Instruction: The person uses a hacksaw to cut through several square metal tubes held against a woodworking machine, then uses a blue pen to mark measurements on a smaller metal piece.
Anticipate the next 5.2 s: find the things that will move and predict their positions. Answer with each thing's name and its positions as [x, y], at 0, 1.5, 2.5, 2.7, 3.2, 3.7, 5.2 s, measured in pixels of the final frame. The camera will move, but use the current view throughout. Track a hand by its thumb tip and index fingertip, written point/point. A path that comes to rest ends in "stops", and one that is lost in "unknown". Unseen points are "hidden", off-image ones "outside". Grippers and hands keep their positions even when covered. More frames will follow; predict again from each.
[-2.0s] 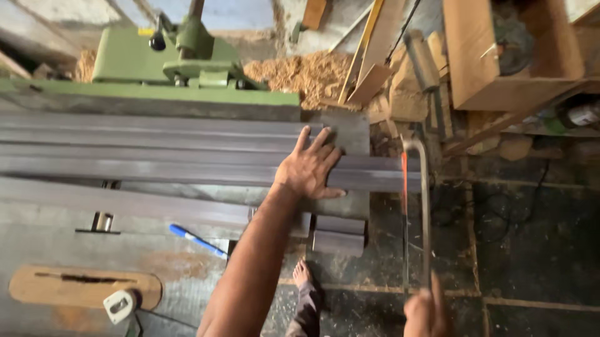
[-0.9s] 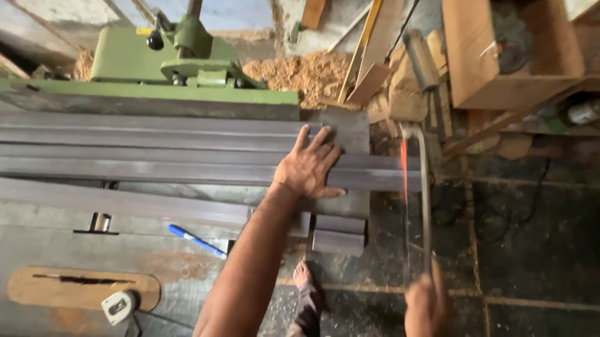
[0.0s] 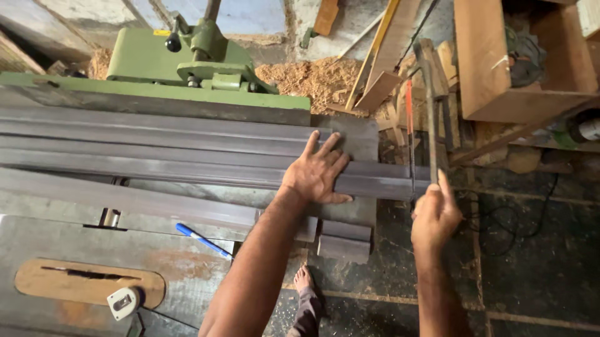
hacksaw with orange blade: [427, 133] [428, 222] [428, 206] [428, 165] [427, 203] [427, 222] [411, 223]
right hand: [434, 188]/[437, 170] [433, 272]/[437, 260] [438, 261]/[438, 250] [440, 229]/[443, 217] [450, 255]/[457, 246] [436, 265]/[440, 251] [415, 290]/[421, 270]

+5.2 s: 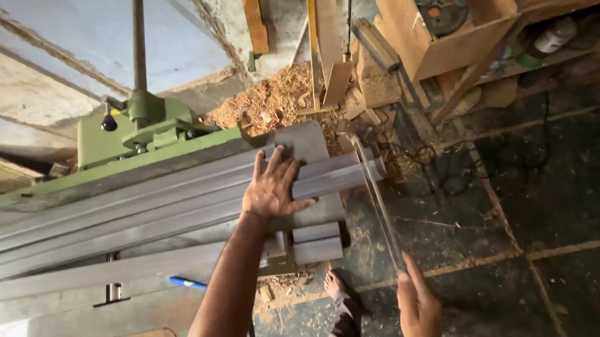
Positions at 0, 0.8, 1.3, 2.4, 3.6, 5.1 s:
hacksaw with orange blade: [379, 206] [343, 115] [350, 130] [351, 125] [338, 122] [344, 179]
left hand: [313, 204]/[295, 162] [313, 203]/[292, 162] [311, 203]/[292, 161] [312, 200]/[295, 158] [303, 196]/[284, 154] [304, 194]/[284, 154]
right hand: [400, 269]/[403, 247] [363, 171]/[366, 158] [372, 196]/[376, 180] [370, 197]/[374, 180] [354, 182]/[362, 164] [362, 227]/[357, 222]

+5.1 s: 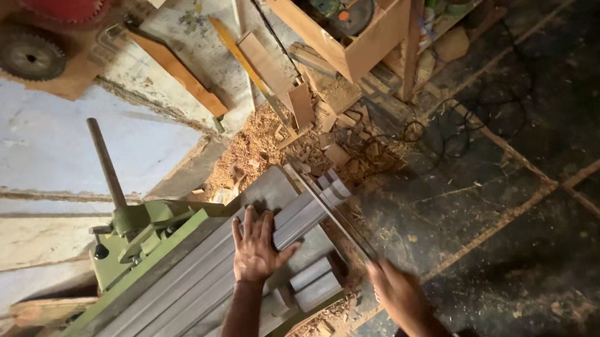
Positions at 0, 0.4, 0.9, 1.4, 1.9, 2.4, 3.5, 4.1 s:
hacksaw with orange blade: [332, 215] [337, 222] [308, 170] [340, 186] [338, 174] [339, 157] [356, 181] [353, 172]
left hand: [297, 243]/[267, 211] [300, 242]/[269, 211] [304, 245]/[273, 213] [304, 254]/[276, 216] stops
right hand: [363, 259]/[358, 253] [374, 271]/[369, 268] [337, 212]/[333, 210] [384, 254]/[381, 256] [381, 240]/[380, 242] [386, 222]/[384, 231] [393, 227]/[398, 241] [392, 231]/[394, 234]

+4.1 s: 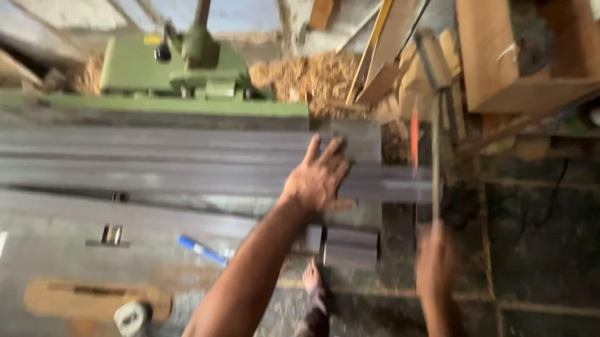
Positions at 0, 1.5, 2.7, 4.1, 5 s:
hacksaw with orange blade: [430, 164] [432, 196] [436, 175] [428, 188] [437, 167]
right hand: [431, 232]/[425, 235] [427, 235]/[424, 240] [432, 239]/[426, 242] [426, 253]/[417, 261] [438, 242]/[425, 247]

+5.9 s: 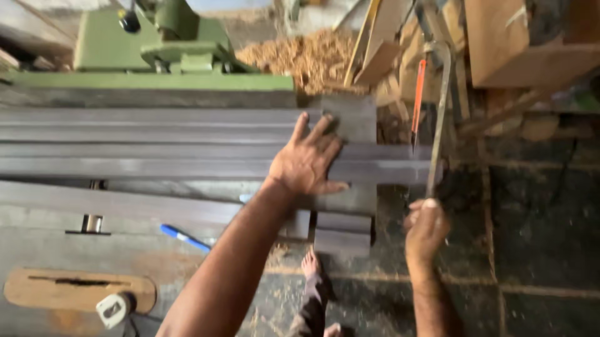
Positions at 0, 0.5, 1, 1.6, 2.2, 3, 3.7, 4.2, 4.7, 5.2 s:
hacksaw with orange blade: [433, 126] [426, 174] [426, 161] [431, 147] [434, 171] [436, 165] [433, 144] [439, 173] [430, 122] [427, 138]
right hand: [429, 213]/[413, 219] [428, 239]/[414, 237] [426, 236]/[411, 241] [422, 238]/[405, 241] [444, 236]/[431, 247] [450, 229]/[432, 244] [451, 214]/[434, 232] [446, 234]/[435, 242] [438, 205]/[420, 218] [433, 209]/[416, 221]

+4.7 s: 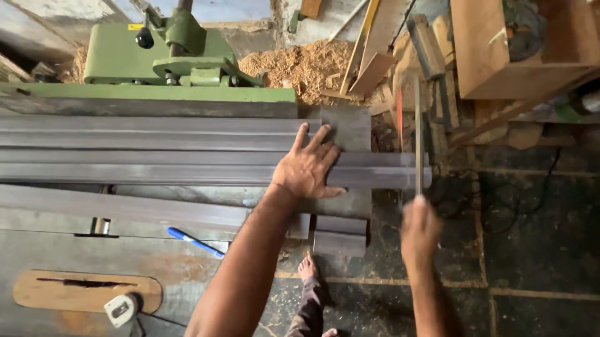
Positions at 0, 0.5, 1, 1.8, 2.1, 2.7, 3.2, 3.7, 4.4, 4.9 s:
hacksaw with orange blade: [413, 140] [414, 154] [419, 163] [522, 259] [562, 296] [412, 173] [178, 219] [81, 294] [92, 309] [92, 309]
blue pen: [196, 242] [196, 242] [196, 242] [196, 242] [196, 242] [196, 242] [196, 242] [196, 242] [188, 250] outside
left hand: [343, 194]/[336, 148] [344, 194]/[339, 146] [346, 193]/[339, 146] [371, 168]/[372, 121] [437, 174]/[427, 133] [339, 314]/[327, 311] [252, 326]/[243, 324] outside outside [153, 328]/[134, 321]
right hand: [422, 213]/[407, 224] [418, 217]/[404, 227] [419, 235]/[405, 244] [435, 264]/[426, 267] [443, 223]/[433, 228] [397, 181]/[394, 191] [273, 199]/[279, 209] [180, 287]/[192, 276] [215, 256]/[208, 243] outside/[298, 323]

